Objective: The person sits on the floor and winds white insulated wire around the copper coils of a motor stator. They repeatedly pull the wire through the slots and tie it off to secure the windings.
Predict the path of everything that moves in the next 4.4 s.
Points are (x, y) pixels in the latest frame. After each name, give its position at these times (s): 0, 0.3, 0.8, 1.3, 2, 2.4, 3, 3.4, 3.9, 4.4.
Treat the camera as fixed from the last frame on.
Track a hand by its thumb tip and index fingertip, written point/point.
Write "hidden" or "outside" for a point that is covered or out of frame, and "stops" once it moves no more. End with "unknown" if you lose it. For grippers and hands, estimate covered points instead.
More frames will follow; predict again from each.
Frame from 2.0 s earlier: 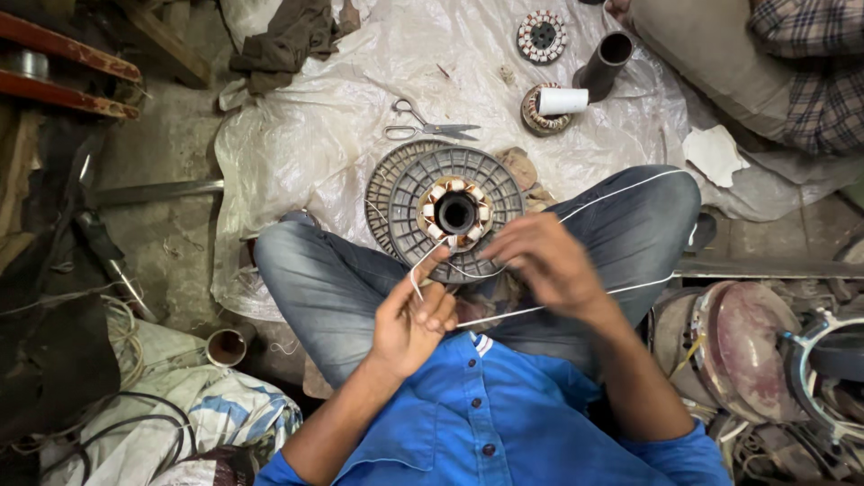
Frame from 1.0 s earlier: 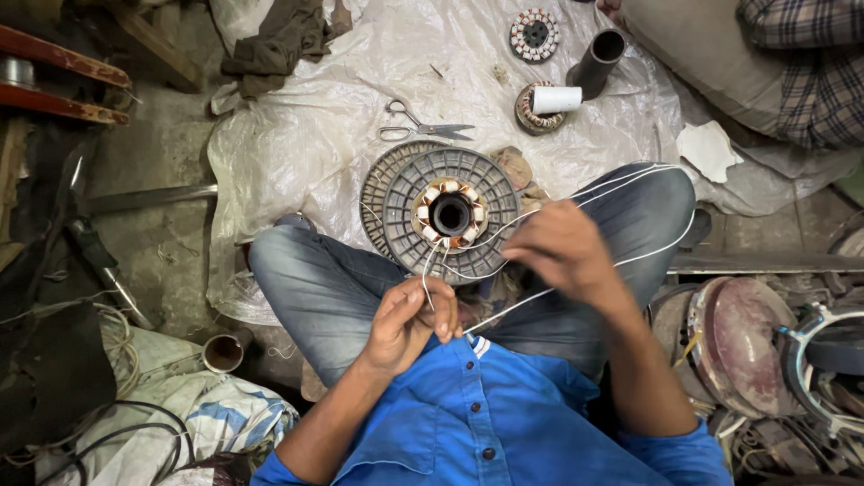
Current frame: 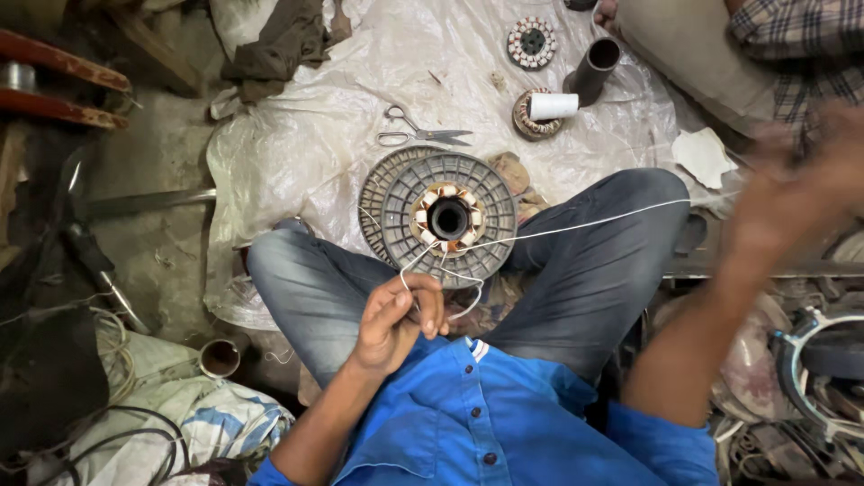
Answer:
white binding cord: (520, 238) (469, 251) (486, 238) (499, 236) (491, 238) (487, 242) (470, 242) (459, 243) (451, 227) (444, 214)
left hand: (402, 294)/(439, 285) (409, 300)/(446, 292) (416, 303)/(450, 295) (438, 295)/(458, 292) (449, 248)/(458, 227) (451, 256)/(457, 238) (430, 254)/(444, 236) (428, 252)/(434, 230) (437, 256)/(436, 235) (444, 243)/(437, 233)
right hand: (719, 161)/(773, 111) (490, 266)/(497, 251) (519, 242)/(529, 216) (547, 214)/(556, 202) (485, 250)/(487, 243) (477, 263)/(479, 258) (462, 275)/(463, 270) (460, 275)/(458, 269) (453, 238)/(459, 234) (447, 220)/(452, 215)

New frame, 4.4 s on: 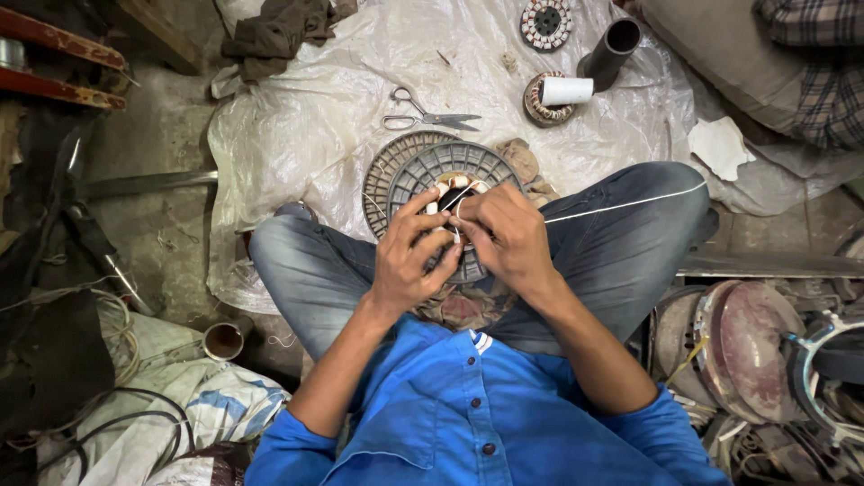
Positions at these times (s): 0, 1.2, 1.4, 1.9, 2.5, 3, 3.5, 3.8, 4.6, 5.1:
white binding cord: (459, 216) (586, 230) (506, 243) (571, 258) (565, 243) (560, 237) (545, 243) (538, 258) (528, 287) (522, 285)
copper-wound stator with white insulation: (458, 207) (462, 216) (467, 212) (480, 209) (483, 211) (486, 209) (485, 207) (482, 215) (482, 226) (482, 224)
left hand: (457, 245)/(452, 235) (461, 249)/(458, 235) (464, 248)/(460, 232) (472, 242)/(471, 228) (470, 250)/(476, 234) (472, 254)/(476, 234) (475, 262)/(475, 234) (470, 259)/(474, 237) (464, 268)/(467, 244) (468, 265)/(469, 251)
right hand: (462, 222)/(467, 217) (785, 181)/(822, 178) (511, 263)/(534, 218) (486, 288)/(491, 278) (479, 286)/(487, 269) (477, 279)/(484, 267) (483, 292)/(477, 293) (494, 290)/(485, 298) (470, 331)/(470, 330) (468, 327)/(469, 328)

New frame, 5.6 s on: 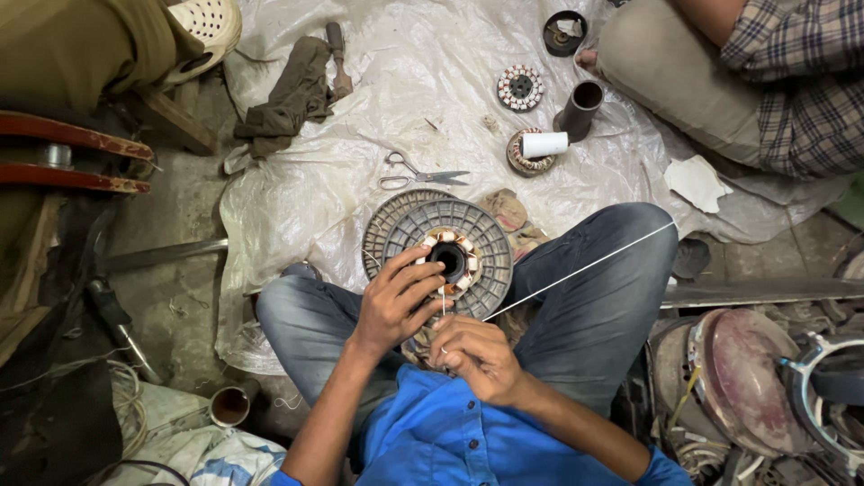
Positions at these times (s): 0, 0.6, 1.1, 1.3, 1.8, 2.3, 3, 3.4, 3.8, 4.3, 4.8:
white binding cord: (489, 317) (451, 346) (504, 318) (504, 299) (499, 319) (483, 311) (477, 319) (511, 321) (479, 349) (445, 317) (444, 306)
left hand: (446, 301)/(441, 280) (451, 329)/(452, 314) (464, 346)/(462, 335) (468, 352)/(459, 317) (400, 383)/(389, 377) (463, 351)/(457, 317) (471, 361)/(464, 319) (457, 371)/(459, 376) (432, 364)/(431, 329) (433, 332)/(437, 319) (442, 325)/(438, 315)
right hand: (445, 358)/(446, 362) (454, 370)/(463, 354) (619, 255)/(622, 232) (578, 304)/(576, 249) (671, 242)/(645, 215) (466, 389)/(443, 301) (574, 319)/(500, 288) (605, 258)/(567, 234) (519, 288)/(501, 281) (468, 323)/(459, 308) (462, 333)/(456, 310)

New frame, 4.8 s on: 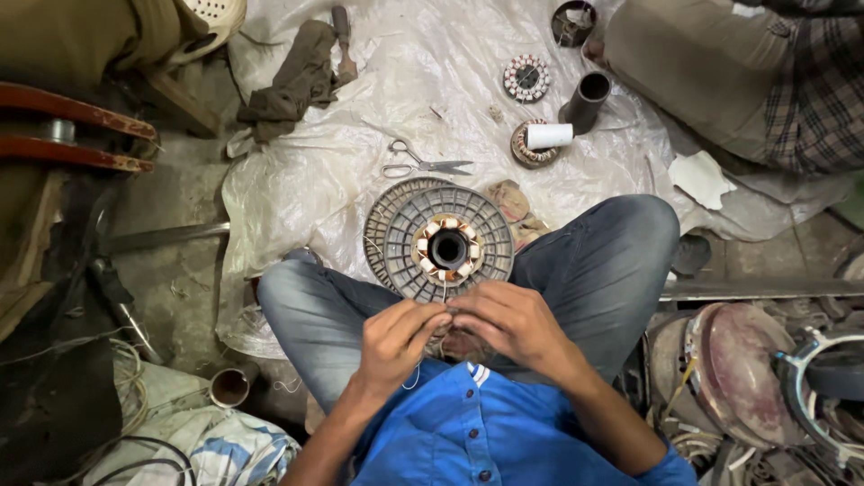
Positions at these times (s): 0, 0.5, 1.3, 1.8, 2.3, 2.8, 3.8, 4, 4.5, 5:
white binding cord: (445, 297) (444, 290) (437, 304) (437, 305) (440, 294) (441, 338) (473, 278) (502, 266) (503, 258) (491, 268)
left hand: (443, 316)/(439, 306) (448, 300)/(445, 293) (438, 291)/(431, 257) (439, 291)/(437, 263) (456, 331)/(453, 319) (466, 398)/(464, 395) (432, 336)/(456, 336) (437, 339)/(458, 336) (439, 346)/(459, 339) (444, 359)/(460, 353)
right hand: (463, 325)/(458, 301) (475, 286)/(473, 282) (482, 245)/(476, 244) (463, 254)/(460, 246) (470, 300)/(472, 275) (486, 338)/(459, 318) (549, 268)/(555, 267) (676, 205)/(697, 197) (676, 205)/(681, 210) (529, 260)/(540, 254)

